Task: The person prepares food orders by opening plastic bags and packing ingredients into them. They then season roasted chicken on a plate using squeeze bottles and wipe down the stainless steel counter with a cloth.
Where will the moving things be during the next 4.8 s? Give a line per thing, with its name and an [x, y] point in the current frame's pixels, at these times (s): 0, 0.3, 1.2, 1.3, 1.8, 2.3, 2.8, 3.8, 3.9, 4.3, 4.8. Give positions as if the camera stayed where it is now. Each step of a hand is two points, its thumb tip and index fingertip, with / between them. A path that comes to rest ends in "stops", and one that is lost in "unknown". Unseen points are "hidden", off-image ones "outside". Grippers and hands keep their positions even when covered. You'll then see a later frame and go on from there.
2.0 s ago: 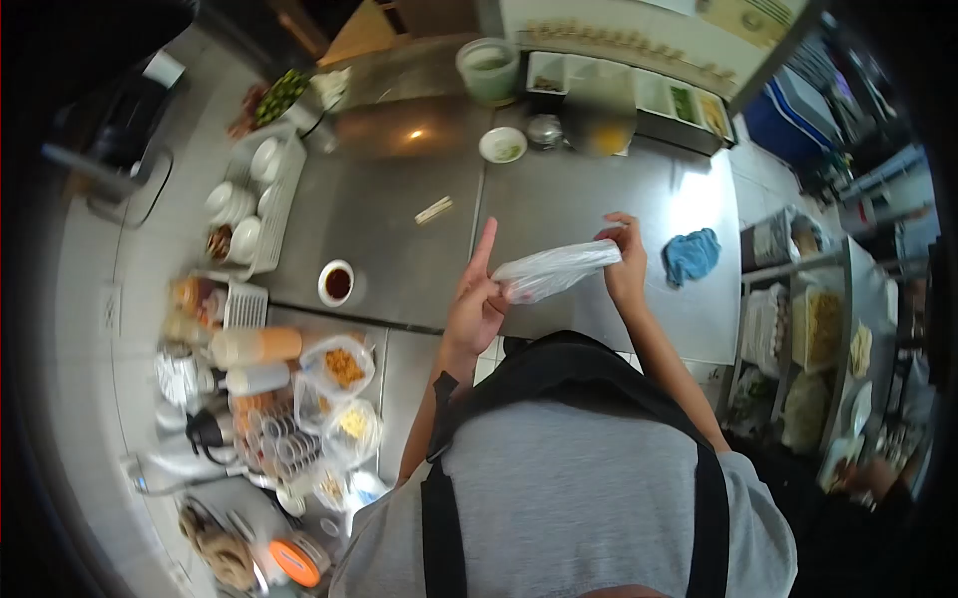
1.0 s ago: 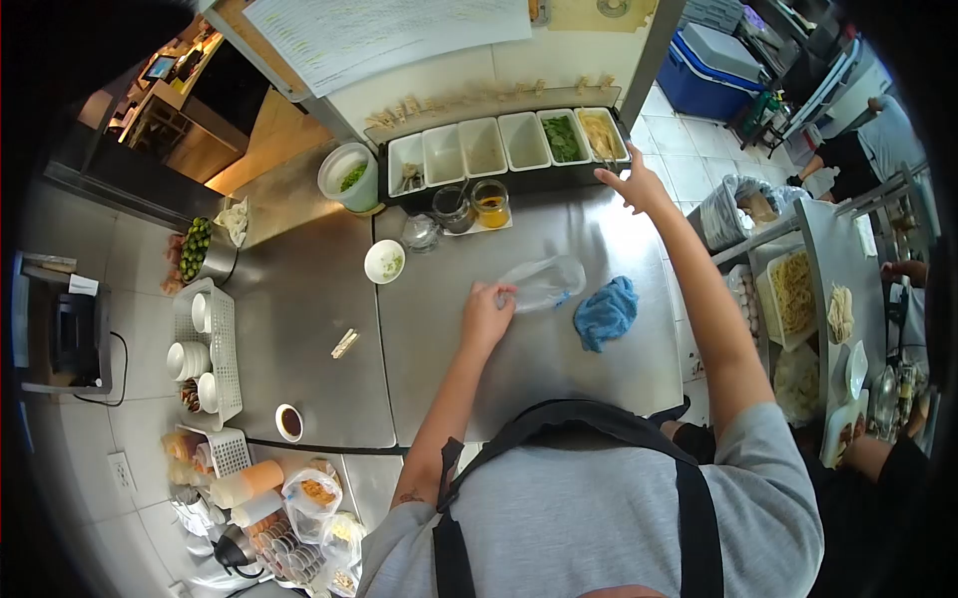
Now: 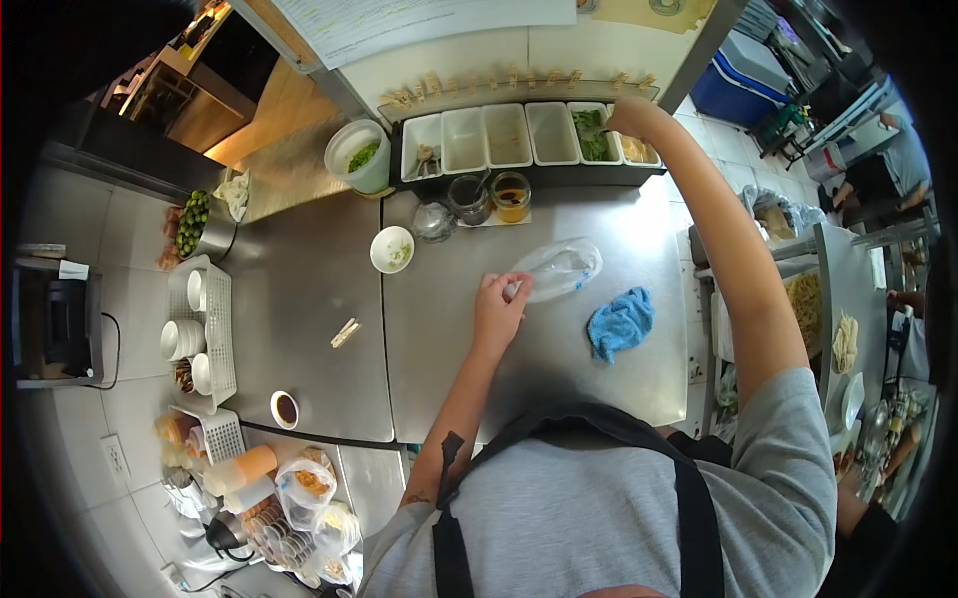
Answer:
metal tongs: [597, 130] [595, 134] [626, 122] [628, 118] [639, 106] [637, 119] [615, 207] [596, 277] [597, 274] [589, 267] [601, 257]
bunch of leafy green herbs: [591, 135] [589, 136] [601, 109] [605, 101] [615, 87] [615, 101] [578, 203] [565, 268] stops
left hand: [531, 280]/[525, 281] [526, 283]/[521, 282] [522, 282]/[518, 271] [520, 280]/[515, 267] [525, 272]/[523, 264] [528, 270]/[521, 252] [519, 281]/[515, 250] [556, 274]/[558, 265] [557, 271]/[557, 264] [554, 269]/[551, 266] [549, 275]/[547, 268]
right hand: [608, 127]/[623, 126] [598, 137]/[614, 139] [635, 129]/[633, 121] [639, 127]/[636, 118] [648, 121]/[646, 106] [644, 134]/[643, 120] [636, 218]/[623, 204] [624, 279]/[618, 272] [623, 277]/[618, 271] [613, 274]/[605, 264] [631, 267]/[621, 256]

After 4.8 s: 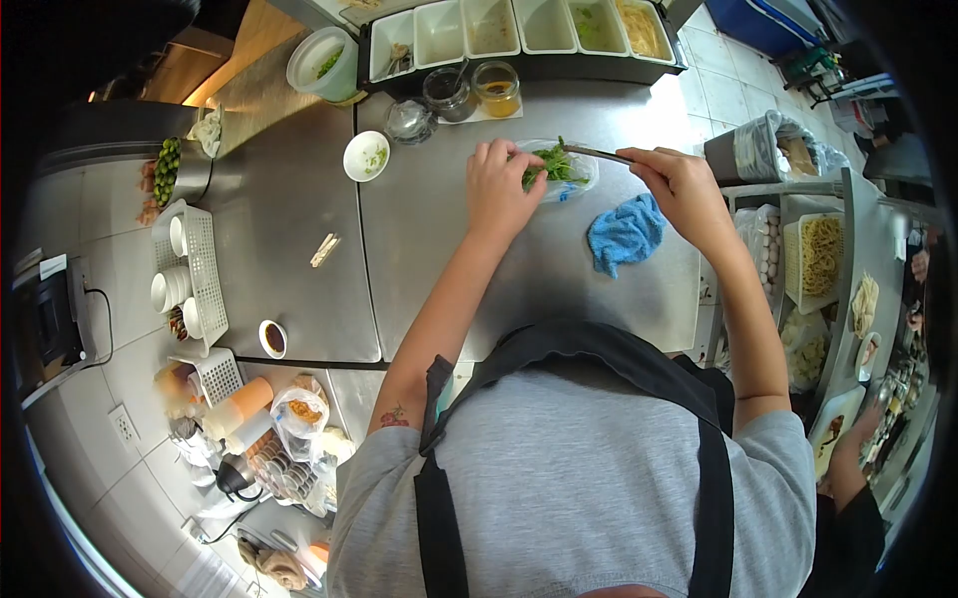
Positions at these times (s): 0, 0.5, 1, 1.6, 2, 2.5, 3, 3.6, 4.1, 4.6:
metal tongs: [602, 154] [632, 151] [639, 148] [550, 153] [538, 152] [799, 81] [732, 43] [604, 28] [620, 14] [600, 17]
left hand: [541, 174]/[538, 166] [540, 174]/[539, 167] [560, 176]/[556, 170] [548, 165]/[537, 154] [549, 164]/[541, 153] [549, 173]/[550, 161] [548, 161]/[549, 147] [457, 216]/[447, 203] [474, 207]/[464, 194] [462, 219]/[452, 205]
right hand: [639, 169]/[626, 155] [666, 173]/[657, 158] [673, 179]/[664, 160] [577, 166]/[574, 149] [565, 167]/[569, 151] [801, 107]/[810, 97] [754, 63]/[753, 60] [615, 29]/[635, 33] [641, 15]/[652, 23] [611, 17]/[628, 26]

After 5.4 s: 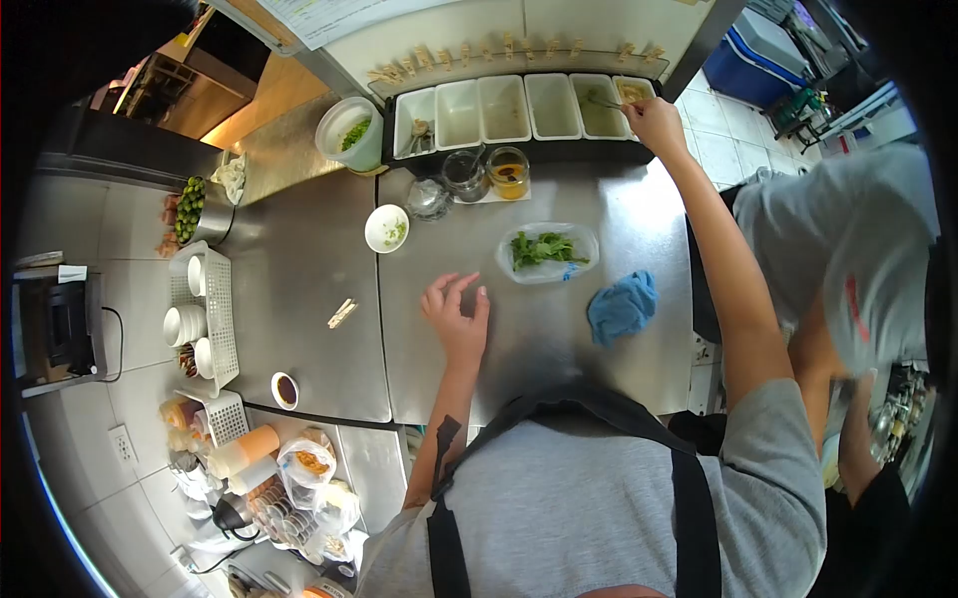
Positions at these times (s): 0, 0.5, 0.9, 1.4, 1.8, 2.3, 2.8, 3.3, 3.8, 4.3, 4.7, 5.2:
clear tub wrapped in a plastic bag: [548, 253] [548, 253] [548, 253] [548, 250] [547, 250] [538, 242] [538, 242] [538, 242] [538, 242] [538, 242] [538, 242] [492, 229]
metal tongs: [609, 103] [606, 94] [628, 105] [571, 243] [572, 249] [617, 116] [606, 125] [606, 125] [606, 125] [606, 125] [606, 125] hidden
bunch of leafy green herbs: [545, 250] [545, 250] [545, 250] [545, 250] [545, 250] [545, 250] [545, 250] [545, 250] [545, 250] [545, 250] [545, 250] [482, 242]
white square bowl of roasted chicken: hidden hidden hidden [654, 379] [654, 379] [654, 379] [654, 379] [661, 377] [544, 377] [517, 367] [477, 371] [406, 350]
blue cloth: [621, 305] [621, 305] [621, 305] [621, 305] [621, 305] [621, 305] [621, 305] [621, 305] [605, 305] [492, 293] [558, 362] [551, 360]
left hand: [482, 292]/[474, 278] [474, 292]/[465, 277] [483, 290]/[475, 276] [516, 270]/[510, 250] [521, 271]/[511, 236] [512, 267]/[495, 239] [580, 353]/[582, 343] [612, 370]/[614, 333] [505, 391]/[494, 357] [482, 389]/[469, 355] [462, 404]/[450, 378] [398, 412]/[373, 398]
right hand: [621, 106]/[629, 110] [620, 97]/[629, 101] [647, 111]/[652, 112] [589, 253]/[581, 240] [596, 256]/[583, 239] [628, 118]/[633, 110] [698, 221]/[706, 230] [690, 356]/[695, 353] [614, 284]/[610, 268] [497, 307]/[489, 297] [563, 370]/[550, 360] [520, 235]/[509, 212]

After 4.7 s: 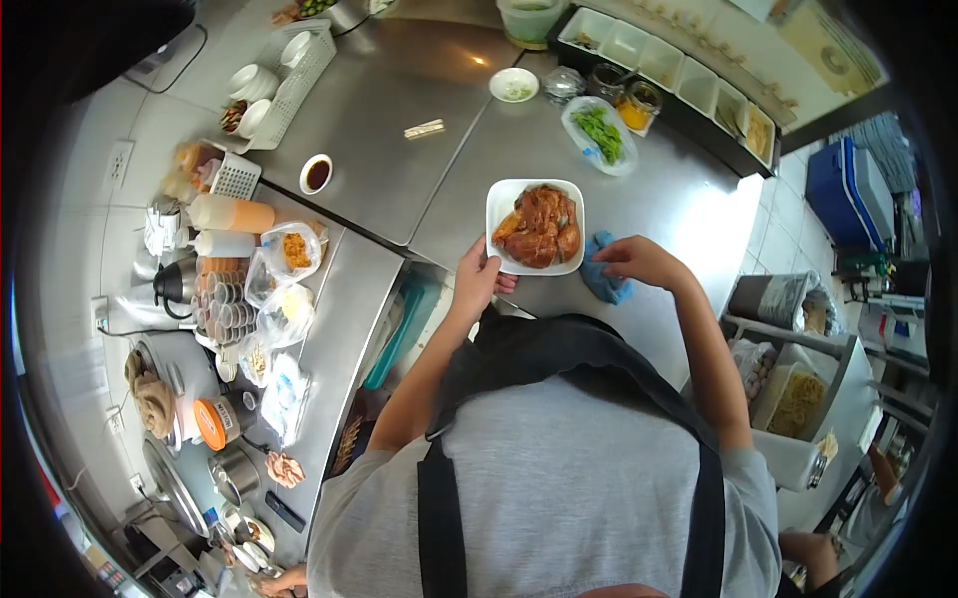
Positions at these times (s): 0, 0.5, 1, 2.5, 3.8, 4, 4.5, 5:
clear tub wrapped in a plastic bag: [599, 136] [591, 139] [508, 144] [332, 279] stops
bunch of leafy green herbs: [597, 133] [591, 137] [506, 140] [329, 281] stops
white square bowl of roasted chicken: [534, 227] [482, 177] stops
squeeze bottle of pale sauce: [225, 242] [225, 242] [225, 242] [220, 241] [581, 130] [571, 104] [584, 135] [496, 114]
left hand: [494, 258]/[495, 231] [429, 230]/[410, 209] [413, 201]/[438, 194] [218, 243]/[192, 251] [398, 265]/[398, 239] [413, 276]/[413, 253] [429, 300]/[427, 279] [237, 259]/[247, 252]
right hand: [608, 274]/[599, 263] [626, 151]/[625, 133] [560, 132]/[550, 107] [228, 223]/[223, 188] [571, 136]/[532, 127] [550, 108]/[517, 106] [577, 144]/[540, 143] [487, 145]/[480, 92]

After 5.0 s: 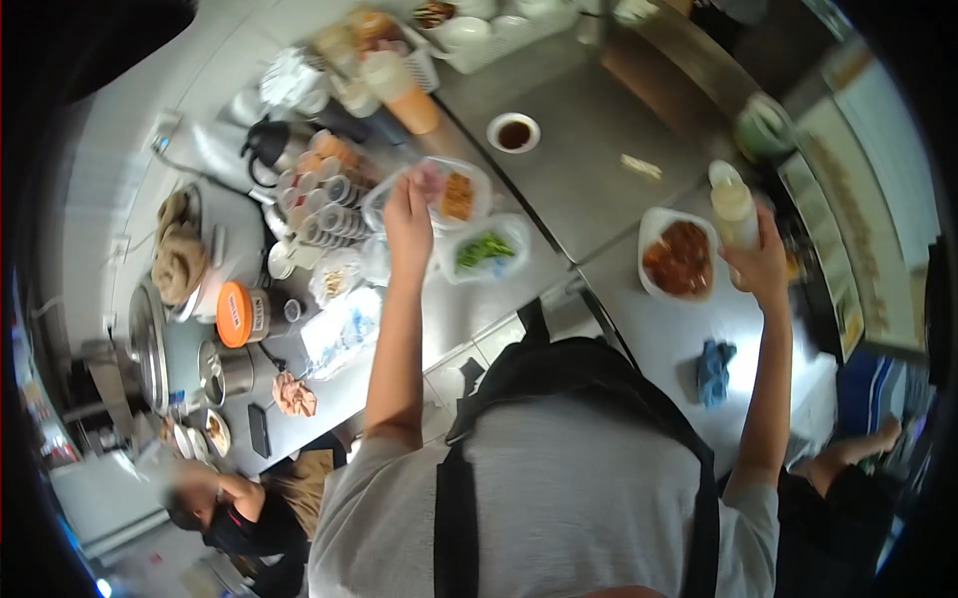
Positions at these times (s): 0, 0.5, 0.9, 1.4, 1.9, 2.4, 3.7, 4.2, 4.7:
squeeze bottle of pale sauce: [735, 221] [441, 112] [384, 129] [373, 126] stops
squeeze bottle of dark sauce: [374, 115] [387, 108] [321, 104] [509, 187] [755, 319] [762, 266] [433, 119] [408, 137] [408, 137]
left hand: [420, 176]/[432, 174] [376, 103]/[345, 91] [299, 90]/[261, 84] [516, 192]/[415, 64] [633, 343]/[650, 308] [616, 342]/[624, 316] [371, 139]/[342, 102] [355, 139]/[323, 117] [558, 174]/[552, 141]
right hand: [724, 247]/[742, 201] [422, 128]/[438, 88] [370, 148]/[383, 106] [491, 209]/[510, 119] [755, 335]/[752, 287] [766, 279]/[742, 248] [412, 131]/[422, 92] [422, 136]/[432, 94] [739, 339]/[751, 342]

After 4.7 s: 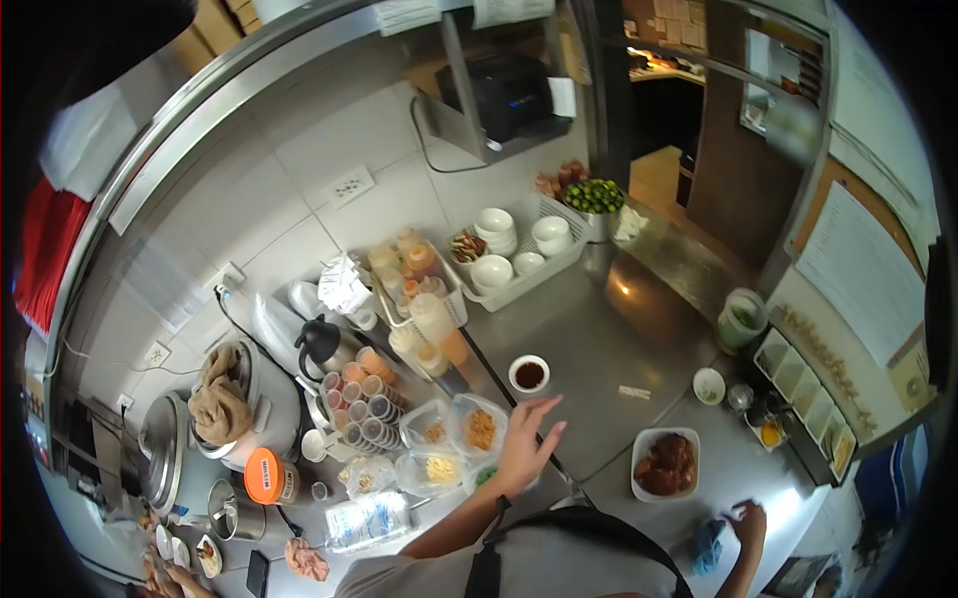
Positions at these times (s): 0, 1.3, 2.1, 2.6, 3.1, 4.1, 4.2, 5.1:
white square bowl of roasted chicken: [665, 463] [665, 464] [664, 466] [682, 480] [786, 597] hidden hidden hidden
left hand: [562, 426]/[559, 401] [615, 520]/[624, 506] [613, 530]/[624, 514] [610, 524]/[621, 512] [685, 544]/[702, 535] [708, 567]/[722, 556] [703, 570]/[719, 557] [628, 578]/[621, 576]
right hand: [725, 512]/[738, 510] [690, 489]/[697, 474] [675, 494]/[676, 485] [680, 507]/[685, 494] outside unknown

